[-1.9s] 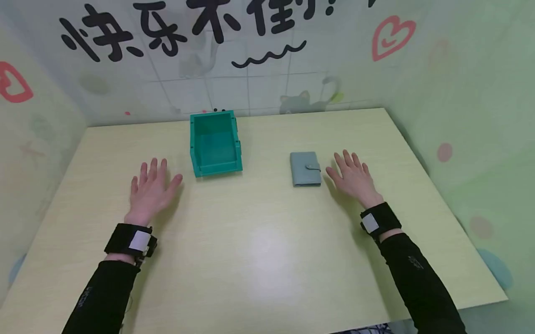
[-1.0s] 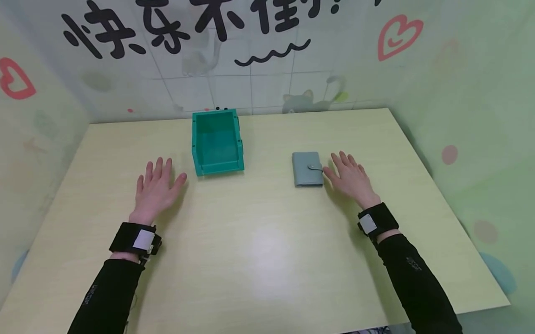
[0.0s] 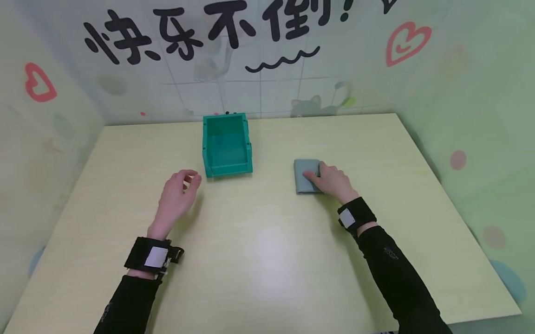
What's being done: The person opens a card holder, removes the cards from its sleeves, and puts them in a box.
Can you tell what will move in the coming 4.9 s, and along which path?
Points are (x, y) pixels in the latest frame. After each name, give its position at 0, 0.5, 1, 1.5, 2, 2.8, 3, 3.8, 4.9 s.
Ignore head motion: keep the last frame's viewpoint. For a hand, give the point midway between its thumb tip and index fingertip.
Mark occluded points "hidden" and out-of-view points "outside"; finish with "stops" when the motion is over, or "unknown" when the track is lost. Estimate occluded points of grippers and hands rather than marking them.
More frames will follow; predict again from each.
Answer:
gray-blue card holder: (308, 176) (291, 195) (278, 207) (275, 207) (275, 208) (275, 209) (275, 209) (276, 210) (272, 213)
left hand: (198, 175) (238, 193) (261, 194) (265, 194) (265, 198) (265, 198) (264, 198) (267, 197) (256, 191)
right hand: (308, 172) (292, 193) (280, 204) (276, 204) (275, 206) (280, 208) (282, 206) (291, 204) (282, 212)

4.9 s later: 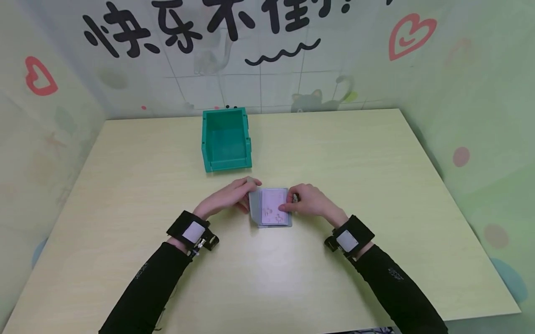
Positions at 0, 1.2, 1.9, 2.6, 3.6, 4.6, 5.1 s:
gray-blue card holder: (271, 208) (260, 209) (260, 210) stops
left hand: (255, 186) (239, 193) (255, 197) (255, 200) stops
right hand: (281, 206) (274, 197) (274, 197) (272, 200) stops

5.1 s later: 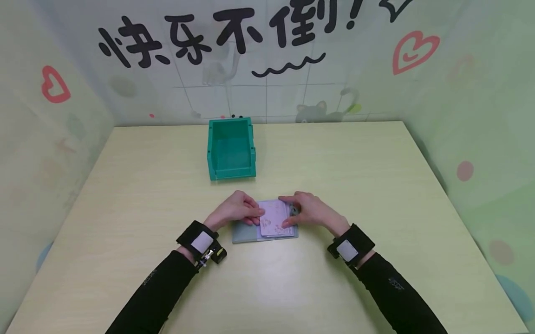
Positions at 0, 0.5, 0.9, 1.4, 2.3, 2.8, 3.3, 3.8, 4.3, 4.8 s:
pink floral card: (273, 218) (264, 218) (250, 217) (236, 176) (239, 154) (242, 158) stops
left hand: (258, 212) (254, 211) (244, 207) (229, 172) (233, 150) (238, 162) (237, 166) (240, 165) (260, 200) (262, 203)

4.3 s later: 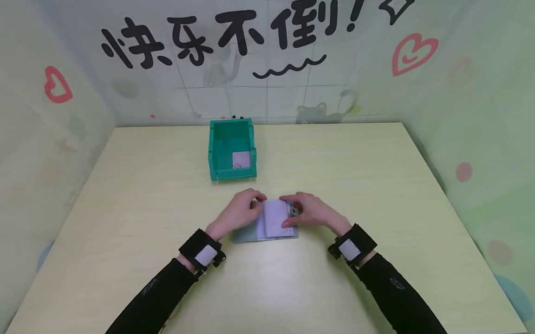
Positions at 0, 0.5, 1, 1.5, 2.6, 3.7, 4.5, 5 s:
left hand: (261, 200) (263, 203) (261, 194) (257, 201) (260, 209) stops

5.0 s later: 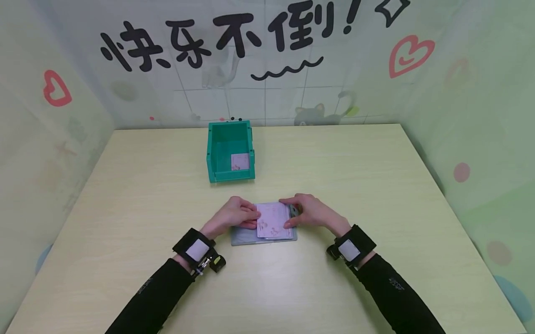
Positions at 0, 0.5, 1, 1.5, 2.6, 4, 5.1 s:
pink floral card: (269, 221) (263, 221) (248, 214) (242, 187) (238, 155) (241, 161) (240, 162)
left hand: (257, 212) (256, 214) (241, 202) (236, 181) (230, 150) (233, 165) (260, 205)

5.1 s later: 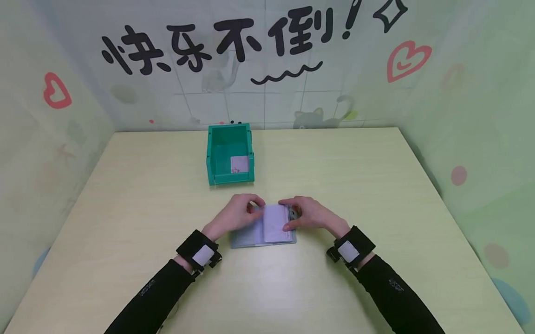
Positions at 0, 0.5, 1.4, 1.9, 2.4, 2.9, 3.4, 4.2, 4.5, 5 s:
pink floral card: hidden hidden (275, 223) (275, 223) (275, 223) (274, 223) (271, 222) (262, 220) (258, 220) (241, 213)
left hand: (259, 207) (260, 209) (253, 210) (255, 214) (259, 213) (259, 214) (256, 212) (250, 211) (248, 210) (237, 203)

